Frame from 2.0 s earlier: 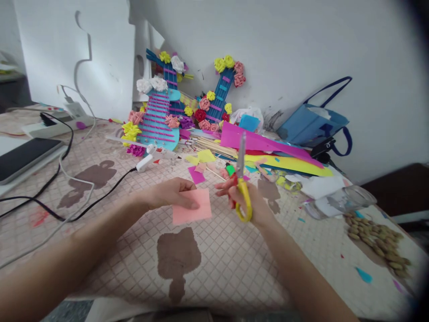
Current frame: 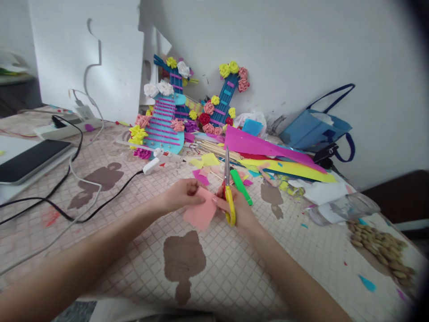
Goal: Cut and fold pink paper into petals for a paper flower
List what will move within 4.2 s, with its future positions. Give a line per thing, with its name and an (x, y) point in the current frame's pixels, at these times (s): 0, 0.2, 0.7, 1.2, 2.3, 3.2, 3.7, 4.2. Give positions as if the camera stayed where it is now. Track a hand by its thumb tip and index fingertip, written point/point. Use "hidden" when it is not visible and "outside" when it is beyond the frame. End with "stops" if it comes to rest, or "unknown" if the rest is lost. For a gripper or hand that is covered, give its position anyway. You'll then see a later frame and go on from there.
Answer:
red and yellow scissors: (227, 190) (235, 187) (238, 187) (240, 187) (242, 188) (237, 198) (221, 215) (221, 215)
pink paper square: (202, 209) (208, 199) (210, 197) (212, 194) (212, 192) (199, 176) (189, 164) (193, 168)
left hand: (208, 202)/(206, 194) (212, 201)/(209, 191) (210, 197)/(205, 180) (209, 191)/(203, 189) (198, 205)/(212, 189) (196, 179)/(197, 171) (187, 167)/(188, 161) (192, 172)/(192, 164)
right hand: (212, 199)/(220, 195) (217, 192)/(225, 192) (221, 193)/(228, 193) (222, 192)/(229, 192) (223, 193)/(231, 193) (240, 193)/(220, 201) (233, 203)/(207, 236) (233, 202)/(209, 235)

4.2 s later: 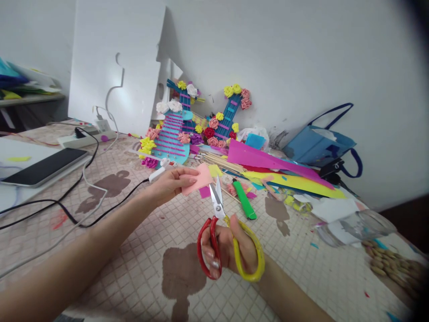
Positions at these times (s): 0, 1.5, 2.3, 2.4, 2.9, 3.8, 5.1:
red and yellow scissors: (224, 225) (225, 224) (225, 222) (225, 222) (226, 220) (242, 205) (237, 204)
pink paper square: (198, 178) (199, 181) (199, 182) (199, 183) (202, 188) (208, 215) (214, 219)
left hand: (196, 182)/(197, 174) (196, 184)/(198, 177) (197, 185)/(199, 178) (198, 186)/(200, 179) (200, 192)/(203, 184) (207, 215)/(214, 205) (210, 208)/(206, 205)
right hand: (236, 213)/(211, 247) (235, 213)/(211, 243) (236, 213)/(218, 242) (236, 212)/(215, 242) (238, 208)/(216, 241) (228, 206)/(228, 212) (218, 214)/(227, 211)

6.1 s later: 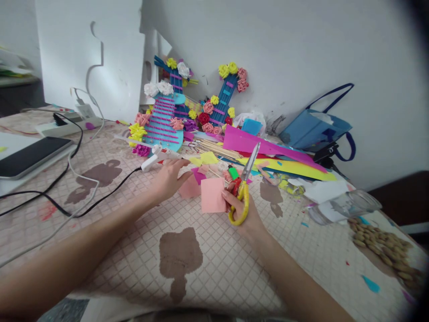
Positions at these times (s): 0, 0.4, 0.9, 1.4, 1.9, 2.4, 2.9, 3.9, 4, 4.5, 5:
red and yellow scissors: (241, 186) (240, 187) (235, 189) (236, 187) (241, 186) (242, 186) (237, 188) (236, 187) (235, 193) (216, 213) (216, 212)
pink paper square: (213, 196) (206, 199) (200, 204) (207, 203) (210, 195) (212, 195) (209, 195) (204, 178) (200, 170) (191, 162) (194, 162)
left hand: (191, 172)/(191, 167) (208, 190)/(203, 191) (207, 194)/(202, 197) (209, 204)/(204, 200) (205, 181)/(207, 175) (207, 196)/(207, 194) (205, 192)/(207, 191) (201, 182)/(202, 177) (196, 174)/(197, 169) (189, 164)/(190, 159) (190, 165)/(191, 160)
right hand: (223, 192)/(230, 190) (225, 189)/(228, 193) (216, 196)/(223, 194) (218, 195)/(226, 193) (222, 190)/(231, 191) (222, 189)/(232, 191) (220, 192)/(228, 193) (226, 189)/(224, 194) (235, 191)/(218, 199) (226, 198)/(198, 232) (226, 199)/(198, 231)

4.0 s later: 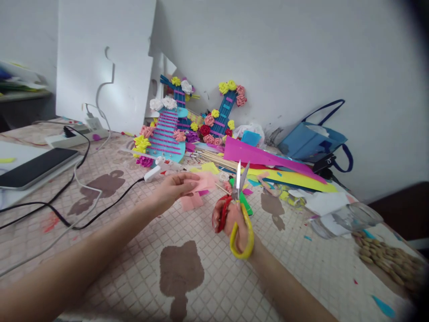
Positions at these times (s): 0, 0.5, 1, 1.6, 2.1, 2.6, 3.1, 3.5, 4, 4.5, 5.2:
red and yellow scissors: (236, 206) (218, 226) (218, 225) (221, 220) (220, 220) (221, 220) (222, 220) (222, 220) (222, 220) stops
pink paper square: (202, 182) (193, 173) (196, 173) (199, 172) (197, 172) (200, 175) (201, 176) (200, 176) (200, 177) (203, 180) (205, 183)
left hand: (198, 186)/(198, 181) (192, 176)/(192, 171) (193, 177)/(193, 171) (195, 181)/(195, 173) (193, 180)/(194, 171) (195, 183)/(196, 174) (195, 184)/(197, 175) (194, 183)/(196, 175) (195, 185)/(197, 176) (196, 187)/(199, 179) (197, 190)/(201, 183)
right hand: (236, 203)/(219, 211) (228, 211)/(200, 246) (227, 211)/(199, 245) (229, 209)/(206, 238) (230, 210)/(211, 239) (232, 209)/(207, 240) (232, 208)/(211, 241) (231, 208)/(212, 240) (233, 207)/(211, 241) (235, 207)/(215, 239) (238, 207)/(213, 236)

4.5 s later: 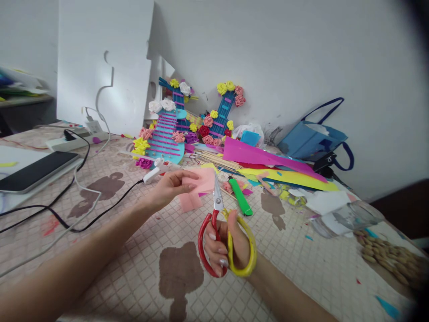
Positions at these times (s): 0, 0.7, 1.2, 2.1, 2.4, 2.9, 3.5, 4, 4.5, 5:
red and yellow scissors: (222, 219) (223, 218) (223, 217) (267, 193) stops
pink paper square: (202, 181) (204, 184) (204, 184) (199, 187) (198, 186) (202, 190) (201, 195) (199, 190) stops
small pink paper scrap: hidden hidden hidden hidden hidden hidden hidden (289, 170) (269, 170) (282, 181)
left hand: (195, 187)/(198, 179) (196, 191)/(200, 184) (196, 191)/(200, 184) (195, 190)/(196, 185) (193, 189)/(195, 186) (196, 189)/(197, 190) (195, 193)/(195, 193) (193, 188)/(193, 189) stops
right hand: (233, 208)/(214, 239) (237, 207)/(212, 237) (235, 207)/(212, 235) (267, 193)/(273, 188) (267, 191)/(268, 190) (291, 188)/(286, 188) (261, 180)/(259, 176) (287, 170)/(283, 171) (275, 175)/(272, 175) (282, 179)/(282, 183)

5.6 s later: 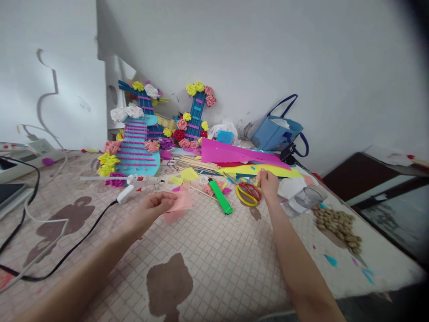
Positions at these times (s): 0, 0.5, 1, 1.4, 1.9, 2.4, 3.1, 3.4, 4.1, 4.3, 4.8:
pink paper square: (180, 200) (181, 202) (185, 209) (187, 211) (185, 204) (196, 195) (192, 205) (191, 228) stops
left hand: (174, 201)/(176, 200) (175, 201)/(177, 200) (181, 213)/(185, 201) (179, 210)/(180, 198) (167, 202)/(166, 197) (178, 215)/(180, 213) (186, 225)/(184, 207) (183, 230)/(187, 223) (179, 236)/(184, 238) (184, 246)/(188, 233) (182, 239)/(185, 244)
right hand: (261, 170)/(259, 177) (256, 176)/(255, 175) (199, 195)/(194, 193) (194, 209)/(199, 208) (196, 199)/(196, 202) (203, 196)/(204, 199) (203, 212)/(200, 206) (198, 240)/(190, 230) (201, 234)/(196, 239) (200, 233)/(198, 235) (200, 240)/(199, 245)

